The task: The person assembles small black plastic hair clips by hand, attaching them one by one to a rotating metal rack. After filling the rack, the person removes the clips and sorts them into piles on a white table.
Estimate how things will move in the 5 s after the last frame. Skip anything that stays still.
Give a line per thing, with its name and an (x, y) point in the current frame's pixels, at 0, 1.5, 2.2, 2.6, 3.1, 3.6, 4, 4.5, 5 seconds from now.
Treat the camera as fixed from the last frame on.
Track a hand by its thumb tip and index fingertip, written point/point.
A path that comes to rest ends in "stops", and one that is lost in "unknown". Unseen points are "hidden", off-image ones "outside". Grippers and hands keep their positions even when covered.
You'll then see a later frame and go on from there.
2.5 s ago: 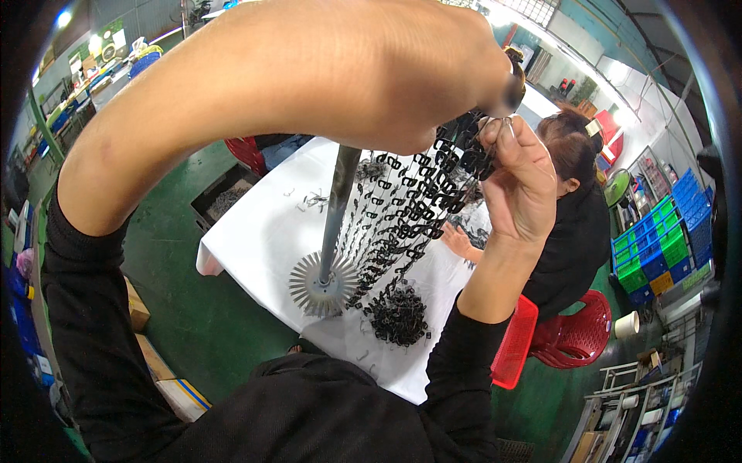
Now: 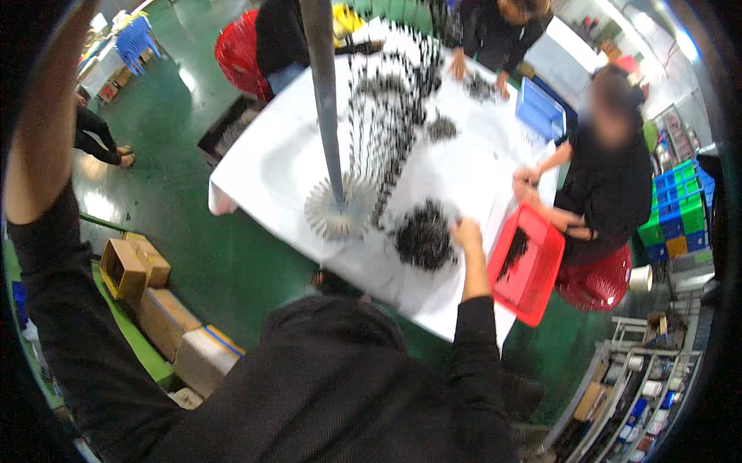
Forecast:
metal pole rack with slotted discs: (326, 98) (314, 50) (317, 68) (314, 59) (314, 29) (342, 60) (335, 70) (340, 63) (346, 56)
bunch of black clip chains: hidden (499, 111) (465, 111) (464, 111) (502, 125) (487, 120) (473, 134) (490, 173) (433, 233)
right hand: (448, 224)/(456, 221) (546, 16)/(529, 24) (565, 10)/(543, 5) outside (593, 18)/(572, 2) outside (574, 20)/(551, 5) (555, 117)/(550, 108) (468, 215)/(473, 213)

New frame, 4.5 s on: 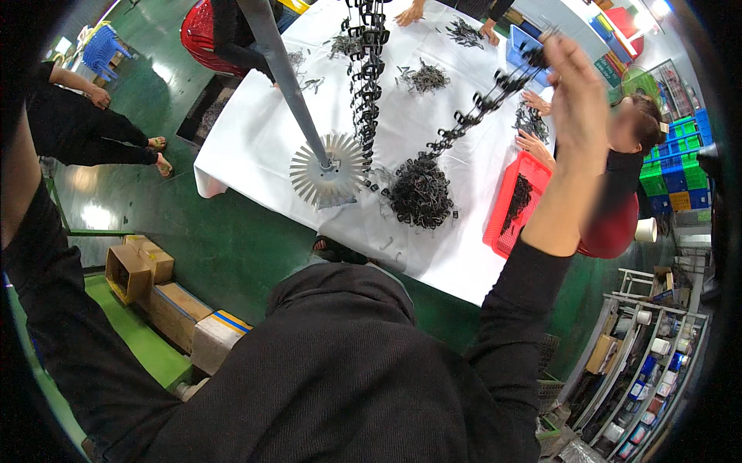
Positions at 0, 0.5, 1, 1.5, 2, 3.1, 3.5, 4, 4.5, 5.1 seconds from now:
metal pole rack with slotted discs: outside outside outside (252, 5) outside outside outside (253, 4) outside outside
bunch of black clip chains: (478, 113) (426, 185) hidden hidden hidden hidden hidden hidden hidden hidden
bunch of black clip chains: (366, 81) (366, 81) (366, 81) (403, 16) (427, 23) (415, 20) (450, 33) (426, 24) (435, 24) (418, 29)
right hand: (545, 47)/(539, 39) (462, 164)/(467, 161) unknown

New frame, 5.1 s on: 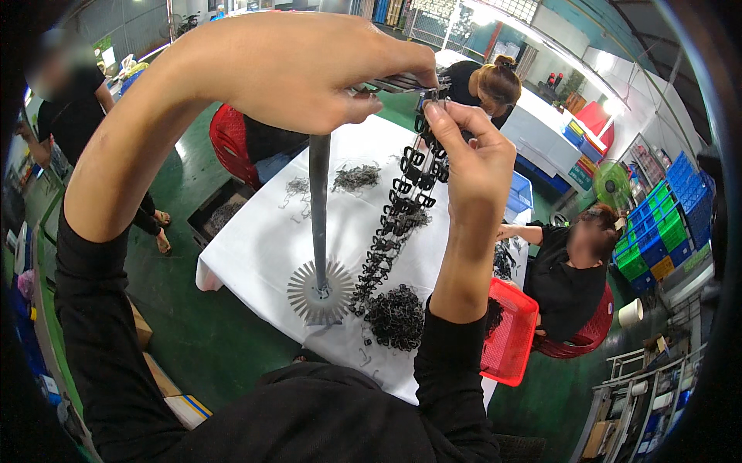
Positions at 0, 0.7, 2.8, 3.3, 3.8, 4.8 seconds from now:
metal pole rack with slotted discs: (319, 191) (315, 190) hidden hidden (309, 208) (60, 182)
bunch of black clip chains: (406, 208) (412, 220) (398, 311) hidden hidden hidden
left hand: (372, 103)/(435, 77) (359, 98)/(407, 81) unknown
right hand: (431, 113)/(430, 111) (473, 125)/(463, 119) (413, 308)/(413, 308) (356, 318)/(345, 311) (284, 196)/(297, 162) (89, 190)/(93, 196)

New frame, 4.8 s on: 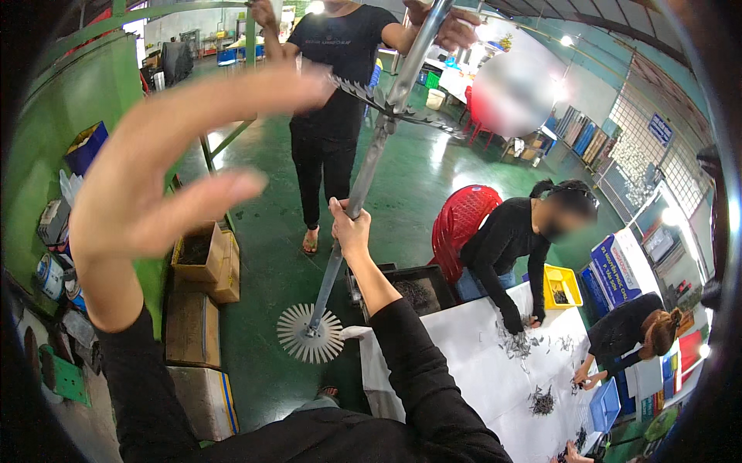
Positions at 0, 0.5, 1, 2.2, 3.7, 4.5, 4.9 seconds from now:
metal pole rack with slotted discs: (354, 208) (313, 177) (392, 170) hidden hidden hidden hidden
grey metal base plate: (445, 440) (445, 440) (445, 440) (447, 393) (452, 399) stops
left hand: (261, 184)/(319, 89) (204, 267)/(220, 240) (364, 301)/(396, 298) (430, 418)/(452, 409) (437, 409)/(455, 405) (448, 397)/(462, 386) (449, 398)/(459, 388)
right hand: (333, 198)/(333, 209) (303, 182)/(320, 179) (414, 411)/(419, 405) (487, 462)/outside outside (528, 413)/(546, 415) (530, 392)/(543, 391)

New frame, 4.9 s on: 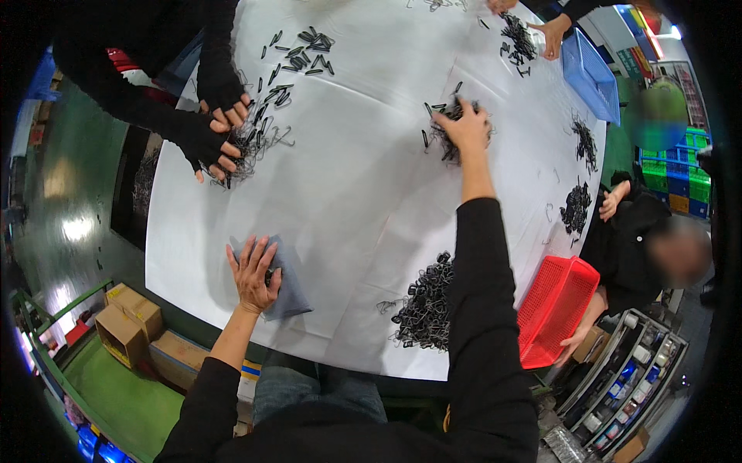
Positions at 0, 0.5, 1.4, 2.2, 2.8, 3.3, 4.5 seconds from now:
grey metal base plate: (272, 278) (272, 278) (383, 232) (458, 372) (468, 365) stops
tangle of wire hooks and black clips: (457, 127) (343, 205) (312, 253) (319, 252) (302, 261) (301, 266) (312, 265)
left hand: (277, 269)/(273, 244) (279, 268)/(275, 243) (345, 161)/(328, 178) (371, 298)/(375, 278) (295, 260)/(285, 242) (263, 266)/(264, 243) (327, 156)/(331, 150)
right hand: (433, 117)/(461, 98) (422, 99)/(440, 84) (309, 279)/(312, 245) (465, 374)/(468, 364) (484, 344)/(498, 336) (310, 281)/(312, 258) (391, 166)/(394, 166)

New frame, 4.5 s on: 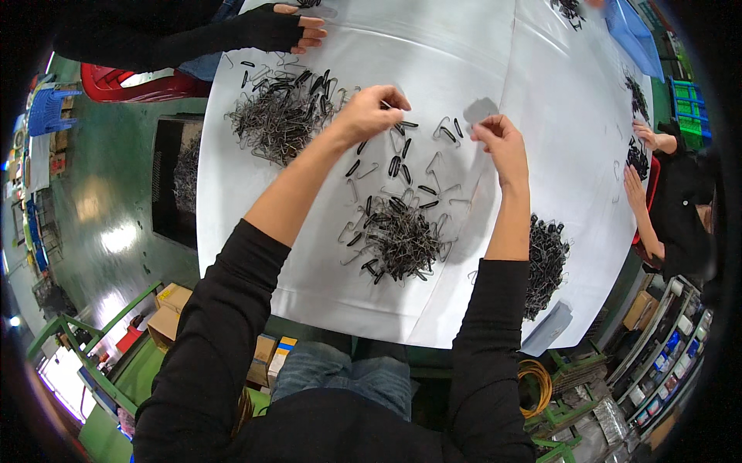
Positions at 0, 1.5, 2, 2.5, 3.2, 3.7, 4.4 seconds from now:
small black oblong clips: (477, 130) (451, 144) (465, 151) (438, 154) (418, 153) (365, 199) (327, 196)
left hand: (404, 117)/(406, 110) (373, 172)/(375, 166) (396, 132)/(390, 124) (413, 152)/(418, 144) (371, 159)/(368, 166) (352, 169)/(374, 177) (310, 171)/(335, 169)
right hand: (474, 124)/(475, 124) (456, 153)/(455, 145) (465, 156)/(465, 147) (440, 157)/(440, 146) (428, 159)/(433, 155) (400, 190)/(404, 179) (374, 143)/(377, 132)

